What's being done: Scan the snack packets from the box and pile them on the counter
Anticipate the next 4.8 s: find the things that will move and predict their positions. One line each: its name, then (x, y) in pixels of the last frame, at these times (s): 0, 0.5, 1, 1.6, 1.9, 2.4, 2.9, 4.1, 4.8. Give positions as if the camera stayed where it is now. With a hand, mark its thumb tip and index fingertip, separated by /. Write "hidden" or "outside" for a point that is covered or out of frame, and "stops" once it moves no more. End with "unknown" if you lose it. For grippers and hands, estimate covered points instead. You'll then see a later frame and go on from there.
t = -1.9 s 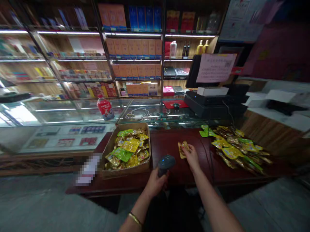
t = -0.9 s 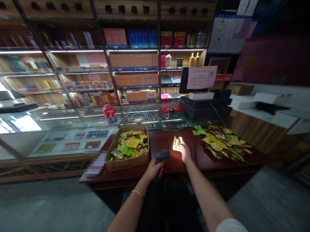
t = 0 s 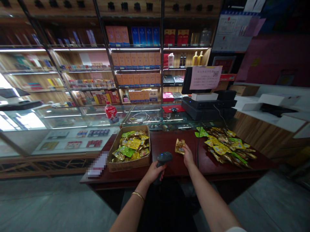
gold snack packet: (180, 146) (180, 147) (164, 138) hidden hidden hidden hidden hidden hidden
green snack packet: (199, 134) (199, 134) (199, 134) (199, 134) (193, 134) (173, 153) (172, 154) (177, 152) (144, 133)
right hand: (183, 144)/(182, 142) (182, 145)/(182, 143) (166, 136)/(165, 136) (183, 133)/(186, 131) (182, 136)/(185, 134) (175, 153)/(181, 147) (172, 157)/(175, 151) (179, 154)/(179, 151) (150, 133)/(151, 131)

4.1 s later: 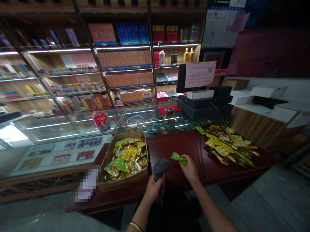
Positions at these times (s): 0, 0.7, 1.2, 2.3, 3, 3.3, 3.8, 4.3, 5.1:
green snack packet: (179, 159) (140, 141) (136, 143) (136, 143) (136, 143) hidden hidden hidden hidden
green snack packet: (201, 130) (201, 130) (198, 128) (177, 158) (178, 153) (144, 142) (135, 144) stops
yellow snack packet: hidden hidden hidden (210, 144) (210, 144) (210, 144) (210, 144) (194, 149) (182, 152)
right hand: (180, 161)/(180, 157) (146, 140)/(147, 137) (192, 131)/(195, 129) (179, 160)/(179, 155) (177, 154)/(178, 150) (145, 143)/(146, 139) (188, 142)/(192, 138) (182, 154)/(184, 148) (184, 155)/(182, 148)

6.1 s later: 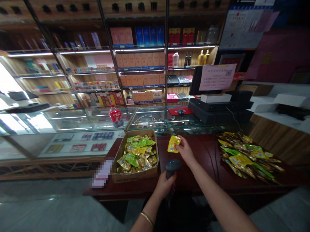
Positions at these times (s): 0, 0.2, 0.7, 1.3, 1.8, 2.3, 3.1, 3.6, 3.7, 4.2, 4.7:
yellow snack packet: (174, 144) (148, 139) (148, 141) (148, 141) hidden hidden hidden hidden hidden hidden hidden
yellow snack packet: (241, 160) (241, 160) (241, 160) (231, 149) (189, 150) (190, 152) (136, 145) (136, 145) (136, 145) (136, 145) hidden
gold snack packet: hidden hidden hidden hidden hidden hidden hidden (236, 163) (236, 163) (230, 161) (216, 153)
right hand: (175, 143)/(178, 136) (150, 134)/(151, 132) (215, 149)/(217, 145) (226, 153)/(227, 146) (191, 153)/(192, 150) (193, 153)/(193, 150) (171, 140)/(172, 139) unknown

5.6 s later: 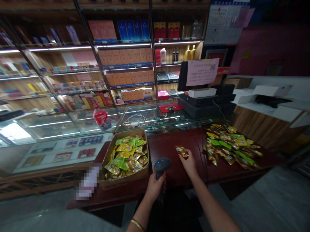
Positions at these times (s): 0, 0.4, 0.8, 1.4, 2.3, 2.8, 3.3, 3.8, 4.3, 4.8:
gold snack packet: (182, 151) (180, 154) (159, 146) (135, 162) (135, 162) hidden hidden hidden hidden hidden
gold snack packet: (212, 155) (212, 155) (212, 155) (205, 153) (193, 148) (180, 155) (178, 154) (154, 145) (136, 162) (136, 162)
right hand: (180, 153)/(182, 151) (180, 153)/(181, 151) (161, 145)/(162, 142) (210, 154)/(212, 150) (192, 152)/(198, 145) (179, 156)/(181, 150) (177, 157)/(180, 149) (156, 148)/(159, 138) (183, 146)/(184, 144) (191, 154)/(194, 147)

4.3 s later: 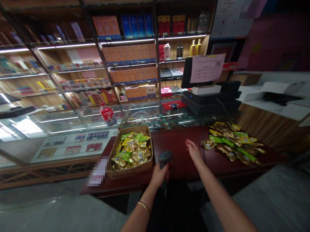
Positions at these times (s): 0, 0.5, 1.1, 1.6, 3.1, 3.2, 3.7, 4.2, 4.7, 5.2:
gold snack packet: (209, 144) (204, 143) (178, 150) (183, 150) (148, 134) (143, 131) hidden hidden hidden hidden
gold snack packet: hidden hidden hidden hidden hidden hidden hidden hidden (194, 144) (175, 154)
green snack packet: (216, 140) (216, 140) (216, 140) (216, 140) (216, 140) (216, 140) (216, 140) (212, 142) (207, 144) (198, 146)
gold snack packet: hidden hidden hidden hidden hidden hidden hidden hidden (196, 137) (190, 135)
left hand: (170, 163)/(167, 167) (170, 163)/(167, 167) (169, 168)/(168, 167) (171, 166)/(169, 174) (165, 162)/(166, 159) stops
right hand: (184, 142)/(186, 140) (192, 149)/(196, 143) (180, 150)/(181, 146) (184, 152)/(185, 149) (151, 133)/(152, 131) (145, 131)/(146, 128) (195, 134)/(197, 131) (206, 136)/(210, 132) (197, 146)/(193, 142) (181, 159)/(176, 155)

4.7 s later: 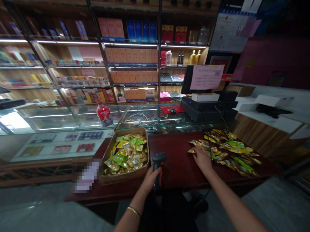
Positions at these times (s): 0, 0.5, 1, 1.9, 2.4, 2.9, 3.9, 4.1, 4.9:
gold snack packet: (193, 151) (173, 160) (179, 157) (136, 139) (136, 139) (136, 139) (136, 139) (136, 139) hidden
green snack packet: (205, 151) (196, 154) (196, 154) (196, 154) (192, 154) (175, 158) (181, 156) (180, 156) (136, 145)
left hand: (162, 167)/(162, 165) (162, 168)/(163, 165) (164, 170)/(165, 171) (161, 166)/(162, 167) (161, 166)/(163, 165) (161, 167)/(162, 168) (164, 172)/(164, 173) (163, 171)/(164, 172) (161, 167)/(162, 166)
right hand: (195, 153)/(191, 149) (178, 166)/(174, 161) (182, 164)/(181, 159) (146, 136)/(147, 133) (195, 159)/(191, 153) (177, 161)/(178, 155) (181, 158)/(181, 152) (180, 158)/(181, 151) (158, 137)/(159, 134)

